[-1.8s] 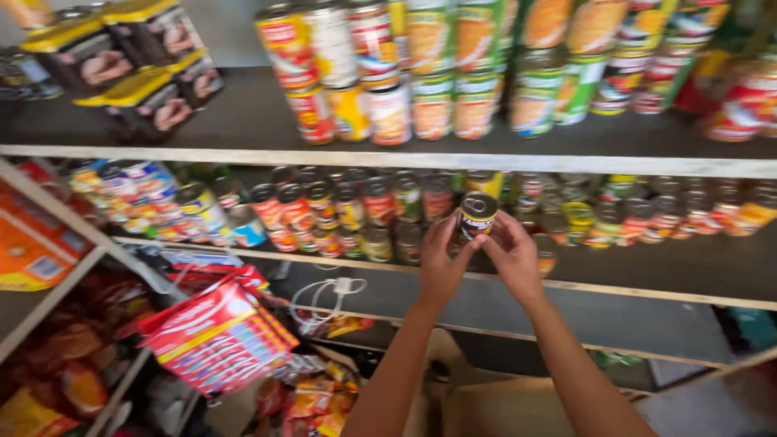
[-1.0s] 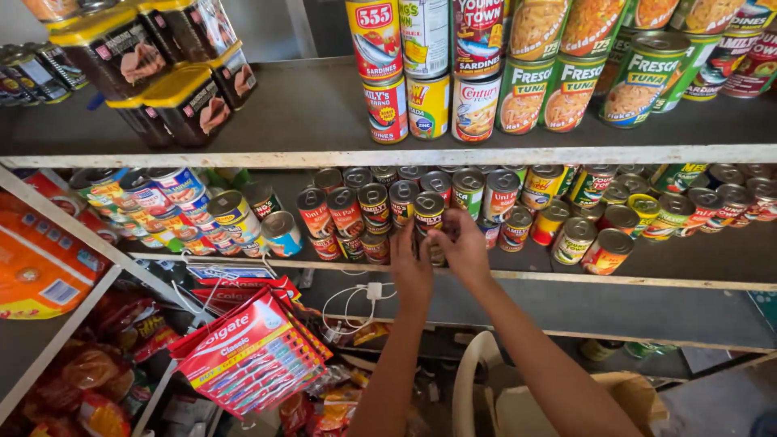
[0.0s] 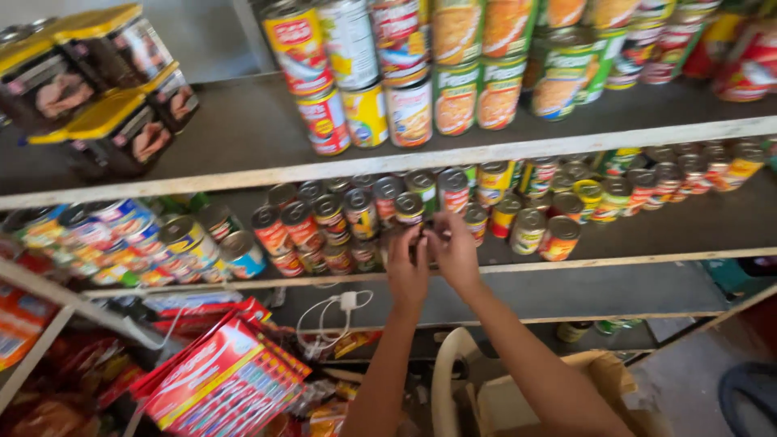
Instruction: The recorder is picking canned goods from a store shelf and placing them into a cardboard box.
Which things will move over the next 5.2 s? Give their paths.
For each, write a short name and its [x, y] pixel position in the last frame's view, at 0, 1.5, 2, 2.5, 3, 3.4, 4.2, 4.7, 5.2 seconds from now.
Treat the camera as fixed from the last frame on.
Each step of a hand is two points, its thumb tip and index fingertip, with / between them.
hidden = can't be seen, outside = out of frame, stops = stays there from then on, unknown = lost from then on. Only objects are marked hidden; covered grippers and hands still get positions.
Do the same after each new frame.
yellow can: hidden outside [691, 196] [489, 215] [460, 244] stops
dark can with red and green label: hidden hidden hidden hidden hidden hidden hidden [764, 135] outside
left hand: [422, 240]/[415, 226] [766, 208]/[760, 184] [698, 222]/[667, 198] [492, 238]/[476, 217] [467, 273]/[457, 268] [557, 265]/[550, 250] outside/[764, 183] [765, 156]/[750, 139] outside/[772, 190]
right hand: [427, 232]/[436, 216] [760, 206]/[771, 189] [680, 222]/[683, 208] [487, 237]/[499, 217] [469, 261]/[477, 240] [590, 248]/[594, 240] [770, 211]/outside [751, 152]/[769, 131] [761, 210]/outside

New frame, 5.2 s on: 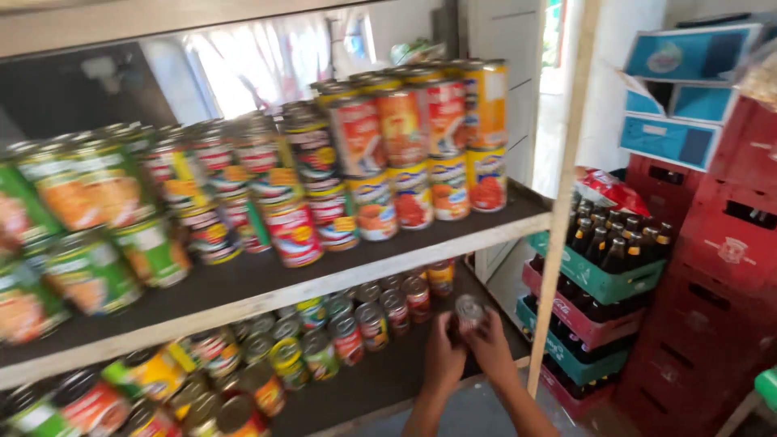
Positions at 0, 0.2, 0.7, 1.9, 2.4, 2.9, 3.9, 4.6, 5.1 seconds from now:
dark can with red and green label: [470, 316] [429, 372] outside [181, 436] stops
red sardine can: hidden hidden hidden hidden hidden hidden [439, 299] [158, 386] [83, 421]
left hand: [463, 331]/[452, 313] [415, 389]/[403, 369] outside outside/[240, 424] [334, 425]/[329, 397] [453, 352]/[449, 331] [446, 320]/[426, 304] [172, 417]/[141, 396] outside
right hand: [465, 328]/[479, 308] [425, 386]/[441, 358] outside/[229, 422] [264, 420]/[269, 398] [331, 416]/[333, 397] [466, 360]/[463, 339] [440, 317]/[447, 295] [184, 407]/[194, 372] [134, 436]/[142, 412]

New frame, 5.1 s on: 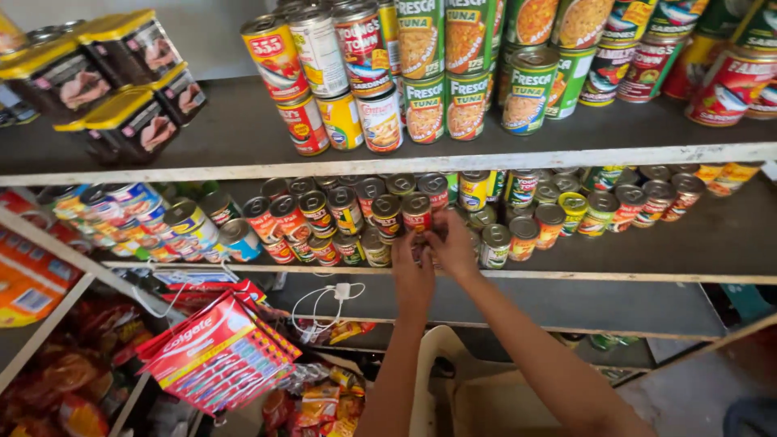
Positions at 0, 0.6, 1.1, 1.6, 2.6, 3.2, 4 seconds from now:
yellow can: hidden hidden [748, 157] [748, 154] [506, 199] [452, 180] [454, 190]
left hand: [426, 249]/[414, 231] [600, 241]/[588, 217] [739, 199]/[727, 175] [737, 179]/[732, 158] [504, 223]/[486, 199] [454, 212]/[439, 187] [651, 215]/[653, 191]
right hand: [427, 233]/[433, 218] [595, 236]/[592, 220] [739, 183]/[748, 158] [729, 176]/[737, 159] [500, 218]/[503, 193] [451, 199]/[468, 194] [647, 218]/[650, 206]

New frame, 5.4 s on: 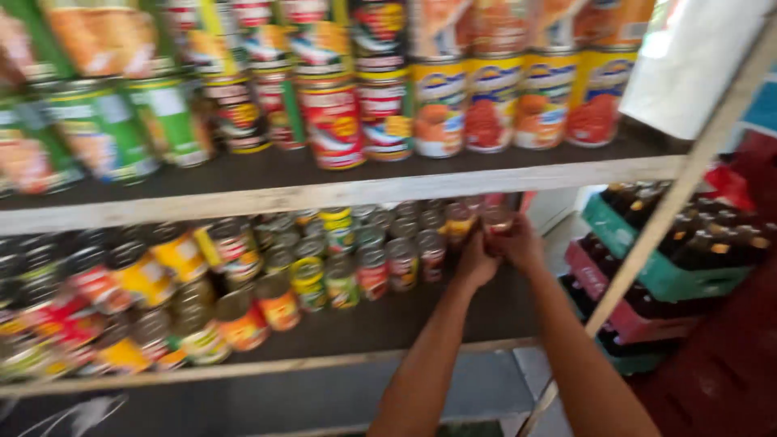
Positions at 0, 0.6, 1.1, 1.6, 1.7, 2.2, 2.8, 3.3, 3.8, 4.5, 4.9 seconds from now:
red sardine can: [495, 220] [241, 303] [114, 312] [122, 317] [119, 318] stops
yellow can: [458, 223] [458, 223] [458, 223] [458, 223] [458, 223] [458, 223] [458, 223] [458, 223] [472, 232] [269, 280] [183, 277]
left hand: [502, 254]/[495, 230] [241, 328]/[219, 304] [125, 359]/[108, 333] [91, 352]/[84, 344] [105, 341]/[89, 343] [54, 364]/[36, 364] [354, 325]/[351, 315] [479, 256]/[462, 235] [488, 279]/[482, 244] [277, 330]/[257, 297] [214, 317]/[197, 290]
right hand: [488, 233]/[499, 218] [251, 324]/[267, 281] [134, 330]/[156, 303] [130, 338]/[155, 319] [124, 340]/[151, 322] [148, 341]/[148, 332] [363, 327]/[361, 316] [496, 229]/[495, 219] [466, 247]/[461, 231] [284, 300]/[299, 275] [217, 296]/[234, 273]

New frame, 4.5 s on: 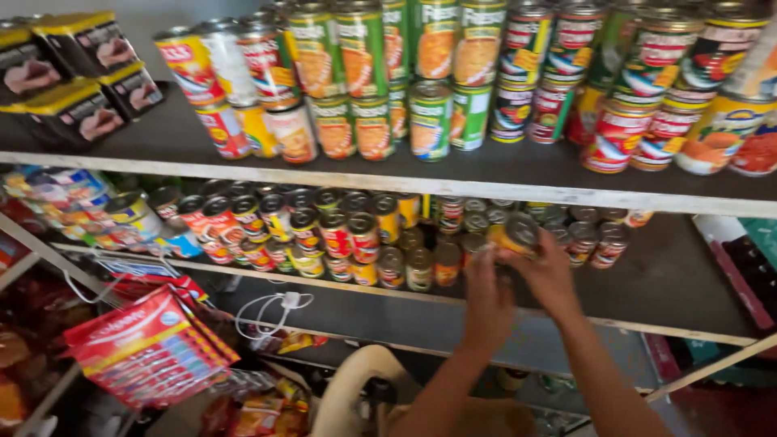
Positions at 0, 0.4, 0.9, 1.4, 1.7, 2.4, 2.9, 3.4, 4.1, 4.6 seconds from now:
yellow can: [515, 234] [420, 214] [418, 212] [444, 221] [444, 221] [444, 221] [444, 221] [444, 221] hidden hidden
pale pink can with green lid: hidden hidden hidden hidden hidden [656, 198] [663, 220] [643, 269] [407, 229] [418, 232]
left hand: [504, 277]/[493, 245] [428, 251]/[416, 226] [425, 252]/[419, 228] [525, 274]/[528, 252] [621, 294]/[627, 274] [667, 221]/[651, 190] [659, 234]/[659, 218] [621, 294]/[611, 263] [409, 274]/[395, 244] [456, 276]/[452, 253]
right hand: [505, 252]/[516, 233] [425, 234]/[443, 217] [436, 230]/[444, 220] [532, 267]/[533, 254] [626, 290]/[629, 276] [640, 211]/[639, 194] [640, 235]/[654, 217] [621, 282]/[633, 266] [400, 249]/[420, 226] [459, 247]/[472, 224]

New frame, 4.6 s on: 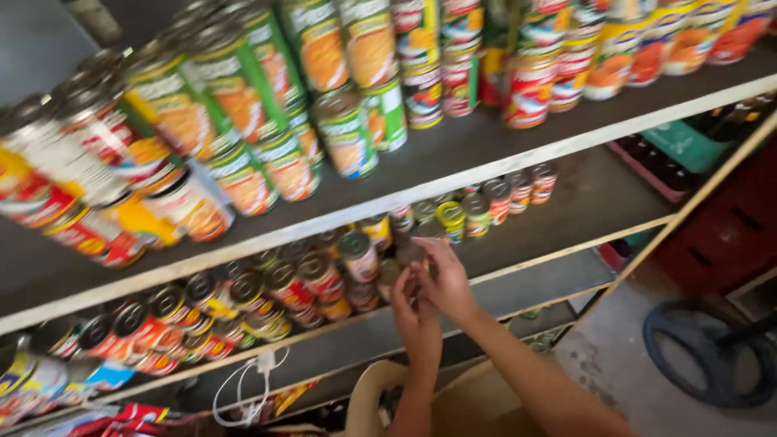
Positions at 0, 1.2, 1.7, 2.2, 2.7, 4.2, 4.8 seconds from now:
green can with yellow rim: hidden [408, 242] [394, 255] stops
dark red can with silver pull-tab lid: hidden hidden hidden hidden hidden [548, 233] [494, 369]
left hand: [423, 291]/[408, 269] [430, 275]/[400, 252] [424, 283]/[409, 262] [534, 262]/[530, 242] [553, 219]/[532, 199] [549, 257]/[528, 234] [485, 382]/[475, 359]
right hand: [414, 265]/[417, 238] [415, 249]/[409, 223] [429, 272]/[431, 245] [544, 265]/[536, 246] [560, 213]/[559, 195] [547, 251]/[551, 223] [493, 387]/[495, 353]

